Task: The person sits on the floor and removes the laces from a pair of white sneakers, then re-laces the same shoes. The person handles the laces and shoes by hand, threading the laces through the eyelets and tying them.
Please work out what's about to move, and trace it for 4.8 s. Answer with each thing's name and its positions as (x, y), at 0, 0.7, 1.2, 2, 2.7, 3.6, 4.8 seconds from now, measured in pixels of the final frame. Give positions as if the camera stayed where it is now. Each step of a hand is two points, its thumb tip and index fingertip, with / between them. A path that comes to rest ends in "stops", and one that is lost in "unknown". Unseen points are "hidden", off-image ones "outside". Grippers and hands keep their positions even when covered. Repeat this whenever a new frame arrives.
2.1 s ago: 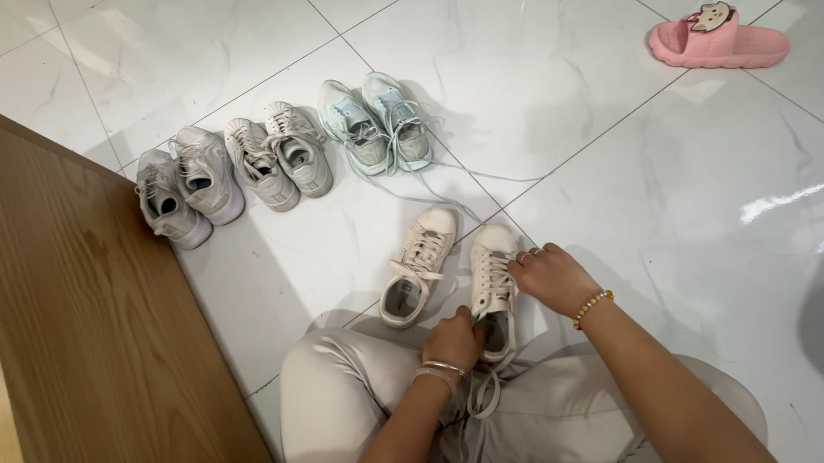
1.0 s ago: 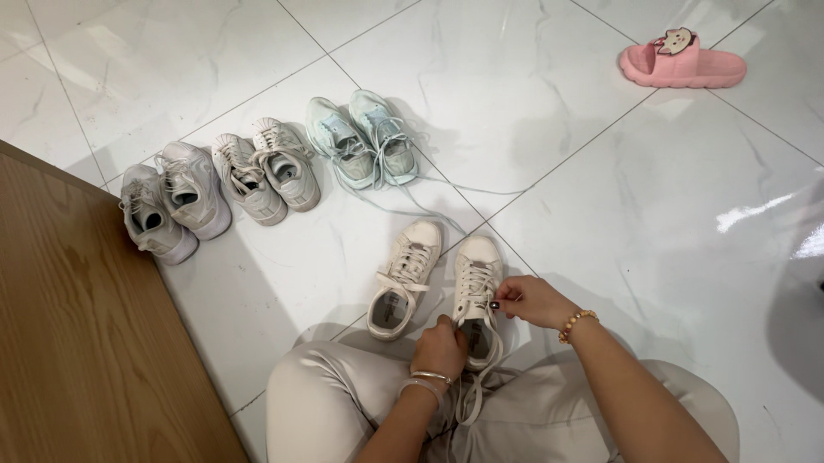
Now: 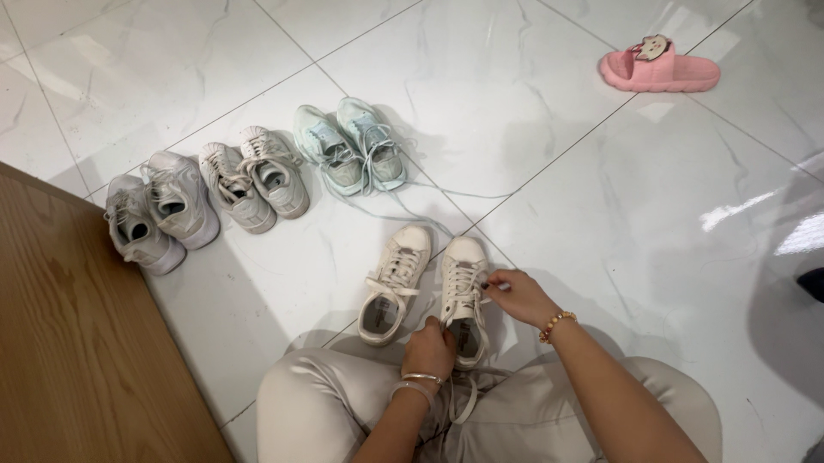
white shoelace: (474, 287) (494, 289) (482, 290) (468, 291) (461, 288) (443, 290) (467, 299)
white sneaker with tied bow: (394, 284) (394, 284) (394, 284) (394, 284) (394, 284) (383, 281) (377, 281)
left hand: (447, 332)/(438, 333) (447, 332)/(437, 333) (449, 333)/(438, 333) (456, 318)/(446, 298) (461, 305)/(449, 296) (405, 278)/(411, 279) (447, 316)/(451, 304)
right hand: (488, 292)/(490, 287) (534, 265)/(539, 266) (502, 296)/(505, 295) (470, 307)/(486, 305) (480, 321)/(477, 301) (487, 322)/(483, 304) (483, 326)/(463, 285)

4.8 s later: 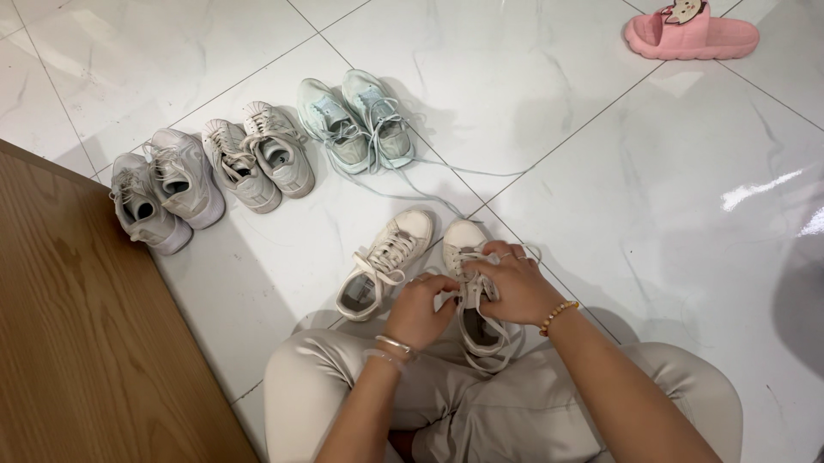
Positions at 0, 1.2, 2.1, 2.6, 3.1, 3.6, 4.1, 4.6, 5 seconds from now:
white shoelace: (470, 282) (466, 312) (477, 289) (474, 286) (485, 299) (479, 278) stops
left hand: (449, 299)/(453, 286) (434, 352)/(450, 316) (459, 318)/(447, 302) (457, 317)/(447, 305) (459, 326)/(453, 312) (453, 315)/(445, 298) (450, 316)/(440, 303) stops
right hand: (486, 309)/(466, 267) (507, 317)/(491, 321) (490, 287)/(485, 283) (481, 285)/(483, 273) (494, 301)/(492, 288) (506, 253)/(503, 245) (490, 283)/(493, 278) (506, 272)/(519, 269) (496, 278)/(500, 278)

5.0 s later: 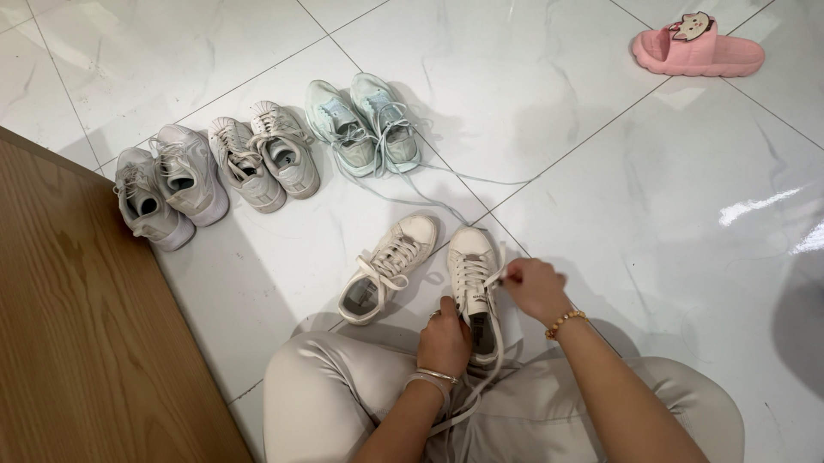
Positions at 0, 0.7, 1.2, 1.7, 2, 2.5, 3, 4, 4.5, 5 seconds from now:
white sneaker: (475, 295) (474, 293) (475, 292) (474, 292) (474, 291) (476, 294) (479, 295) (486, 299) (486, 301) (493, 300)
white shoelace: (489, 282) (486, 287) (497, 271) (476, 278) (475, 276) (477, 278) (475, 280) (476, 294) (474, 296) (504, 266)
right hand: (505, 284)/(509, 284) (502, 290)/(498, 286) (554, 252)/(562, 258) (475, 290)/(471, 285) (476, 284)/(483, 279) (486, 287)/(480, 273) (484, 276)/(486, 270) (489, 285)/(480, 290) (480, 292)/(464, 279) (542, 232)/(537, 231)

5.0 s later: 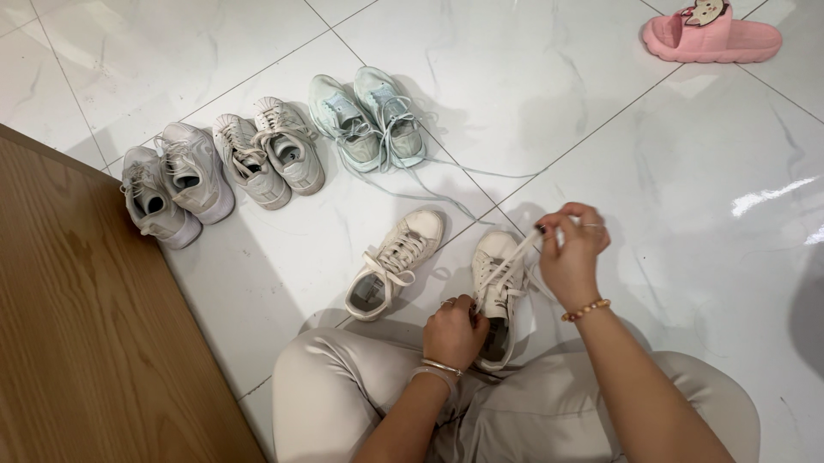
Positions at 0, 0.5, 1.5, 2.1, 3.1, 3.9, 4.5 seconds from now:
white shoelace: (509, 264) (502, 278) (477, 289) (491, 288) (491, 286) (480, 279) (465, 270)
left hand: (478, 316)/(469, 309) (479, 315)/(475, 297) (486, 334)/(491, 329) (471, 309)/(470, 294) (483, 293)/(486, 292) (458, 268)/(458, 271) (437, 256)/(441, 252)
right hand: (547, 229)/(541, 228) (514, 254)/(504, 253) (492, 297)/(486, 283) (513, 290)/(510, 281) (505, 310)/(517, 299) (503, 307)/(513, 302) (487, 298)/(487, 287)

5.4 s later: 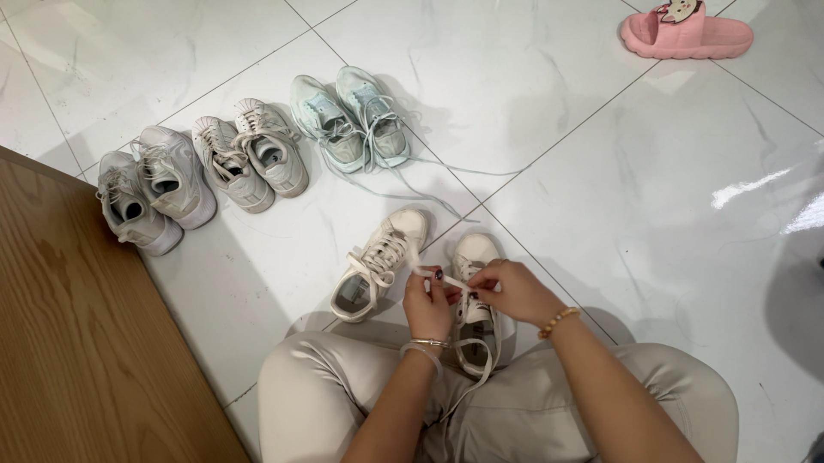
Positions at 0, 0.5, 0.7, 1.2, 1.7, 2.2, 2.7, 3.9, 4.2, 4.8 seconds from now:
white shoelace: (455, 283) (465, 282) (463, 280) (473, 278) (474, 275) (479, 279) (484, 278) (512, 266) (513, 268) (489, 269)
left hand: (438, 273)/(440, 273) (471, 295)/(468, 282) (465, 289)/(458, 271) (474, 300)/(469, 288) (470, 304)/(465, 300) (467, 304)/(456, 315) (462, 305)/(452, 316) (462, 304)/(453, 313) stops
right hand: (480, 294)/(471, 284) (481, 275)/(476, 272) (471, 281)/(462, 276) (492, 292)/(492, 287) (500, 275)/(498, 266) (497, 289)/(506, 295) (492, 287)/(497, 303) (592, 224)/(578, 235) (578, 216)/(564, 224) (505, 273)/(501, 264)

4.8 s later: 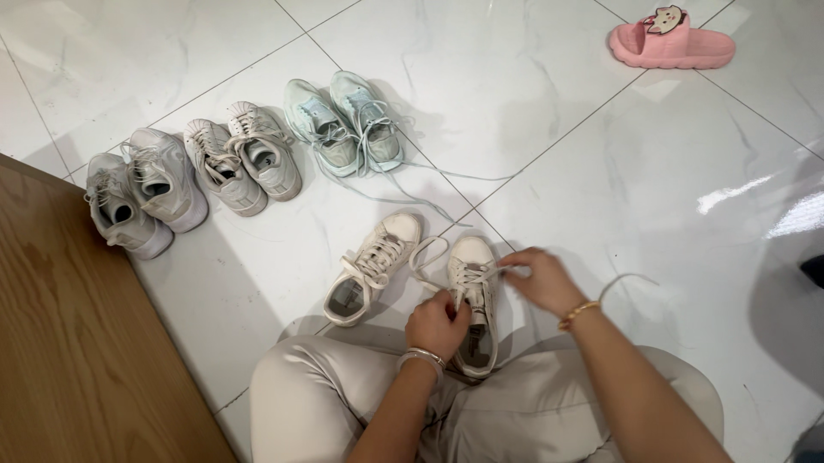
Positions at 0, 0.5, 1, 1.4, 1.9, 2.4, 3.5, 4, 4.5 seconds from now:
white shoelace: (488, 273) (476, 284) (469, 290) (470, 286) (453, 283) (456, 285) (465, 284) (484, 335) (480, 299)
left hand: (465, 306)/(452, 310) (474, 318)/(469, 318) (458, 304)/(454, 292) (463, 290)/(453, 284) (406, 269)/(406, 260) (459, 285)/(460, 265) (459, 294)/(454, 281) (457, 369)/(461, 365) (452, 309)/(454, 302)
right hand: (504, 277)/(500, 268) (476, 296)/(472, 288) (479, 292)/(471, 287) (477, 300)/(470, 288) (479, 298)/(480, 287) (471, 293)/(460, 281) (477, 283)/(461, 275) (518, 349)/(502, 338) (488, 292)/(502, 293)

